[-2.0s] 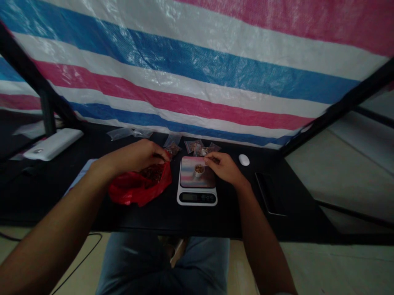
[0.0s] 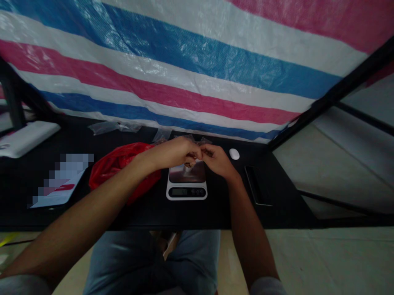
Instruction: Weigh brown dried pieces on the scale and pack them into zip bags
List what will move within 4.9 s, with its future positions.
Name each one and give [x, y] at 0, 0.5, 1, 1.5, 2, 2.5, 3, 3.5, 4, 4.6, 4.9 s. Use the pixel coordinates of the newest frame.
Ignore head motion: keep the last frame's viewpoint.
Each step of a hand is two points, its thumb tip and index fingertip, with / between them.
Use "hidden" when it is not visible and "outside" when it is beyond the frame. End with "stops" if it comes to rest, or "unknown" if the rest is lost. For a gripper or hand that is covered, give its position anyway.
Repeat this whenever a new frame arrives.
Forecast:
red plastic bag of dried pieces: [124, 172] [124, 172] [124, 172] [136, 177] [140, 178] stops
left hand: [193, 161]/[199, 163] [193, 152]/[198, 158] unknown
right hand: [197, 153]/[194, 155] [198, 158]/[197, 159] [198, 164]/[196, 165] [193, 162]/[192, 163] [193, 171]/[193, 171] [194, 173]/[193, 175] [192, 175]/[190, 176] [191, 176]/[187, 178] [190, 161]/[188, 161] [191, 162]/[190, 163] [192, 163]/[191, 163]

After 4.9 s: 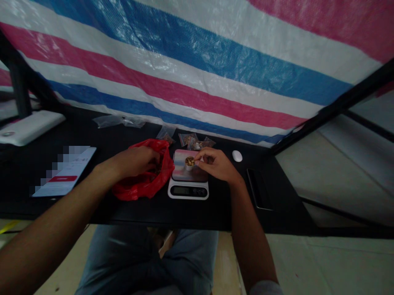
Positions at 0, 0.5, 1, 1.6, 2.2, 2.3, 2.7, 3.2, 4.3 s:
small clear zip bag of dried pieces: [166, 134] [166, 134] [166, 134] [166, 134] [166, 134] [166, 134] [166, 134] [166, 134] [176, 156]
left hand: [153, 164]/[158, 168] [152, 164]/[155, 168] [153, 165]/[153, 169] [156, 163]/[157, 166] [154, 164]/[157, 168] [154, 164]/[157, 168] [155, 163]/[159, 166] [177, 128]/[167, 125] [174, 161]/[183, 146]
right hand: [196, 162]/[195, 163] [198, 158]/[195, 159] [186, 174]/[186, 177] [194, 163]/[190, 163] [191, 161]/[188, 163] [192, 160]/[189, 162] [197, 153]/[194, 155] [199, 152]/[196, 156] [196, 168]/[193, 157]

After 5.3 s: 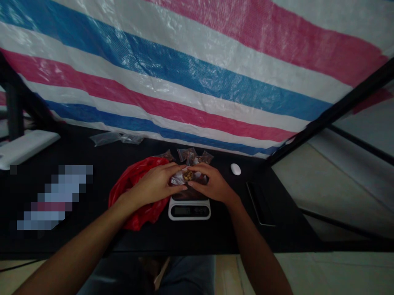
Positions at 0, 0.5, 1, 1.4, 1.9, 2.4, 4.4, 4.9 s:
small clear zip bag of dried pieces: [179, 178] [179, 178] [178, 177] [174, 169] [184, 149] [189, 152] [186, 153] [186, 153]
left hand: [185, 187]/[188, 167] [186, 185]/[189, 169] [188, 183]/[187, 160] [185, 174]/[185, 156] [190, 152]/[187, 143] [197, 156]/[183, 146] [196, 173]/[198, 180] [183, 166]/[189, 169]
right hand: [190, 183]/[185, 171] [188, 182]/[183, 170] [188, 181]/[185, 166] [194, 182]/[189, 166] [195, 176]/[193, 164] [200, 170]/[197, 164] [206, 187]/[210, 190] [212, 172]/[212, 175]

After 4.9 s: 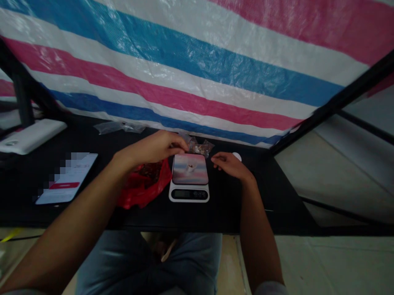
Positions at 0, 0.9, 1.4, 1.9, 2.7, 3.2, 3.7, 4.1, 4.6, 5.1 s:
red plastic bag of dried pieces: [143, 179] [140, 176] [134, 175] stops
left hand: [182, 152]/[188, 154] [133, 153]/[132, 158] [142, 156]/[144, 151] [150, 168]/[157, 170] unknown
right hand: [211, 159]/[211, 162] [208, 161]/[207, 163] [208, 162]/[207, 164] [207, 162]/[205, 165] [208, 161]/[205, 162] [209, 161]/[206, 162] [208, 162]/[204, 162] [208, 162]/[204, 163] [204, 163]/[203, 164] [200, 160]/[200, 162]

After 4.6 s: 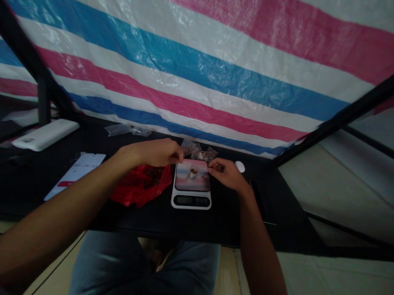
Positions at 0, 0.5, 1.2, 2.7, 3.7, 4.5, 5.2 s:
right hand: [209, 170]/[207, 170] [206, 167]/[205, 169] [202, 166]/[198, 163] [206, 163]/[202, 162] [172, 184]/[170, 184] [154, 180]/[151, 177] [158, 176]/[153, 179]

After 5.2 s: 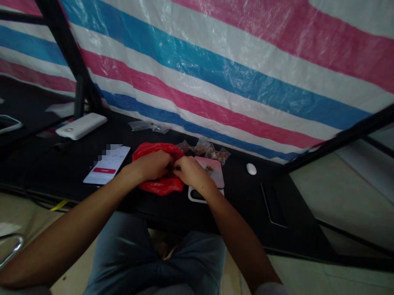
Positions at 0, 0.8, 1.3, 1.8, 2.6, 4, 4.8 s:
left hand: [168, 170]/[171, 172] [173, 164]/[178, 166] [175, 172]/[180, 172] unknown
right hand: [176, 171]/[172, 173] [182, 163]/[176, 164] [193, 157]/[190, 154] [212, 166]/[210, 170] [212, 167]/[205, 164] [218, 156]/[215, 158] [220, 155]/[217, 158]

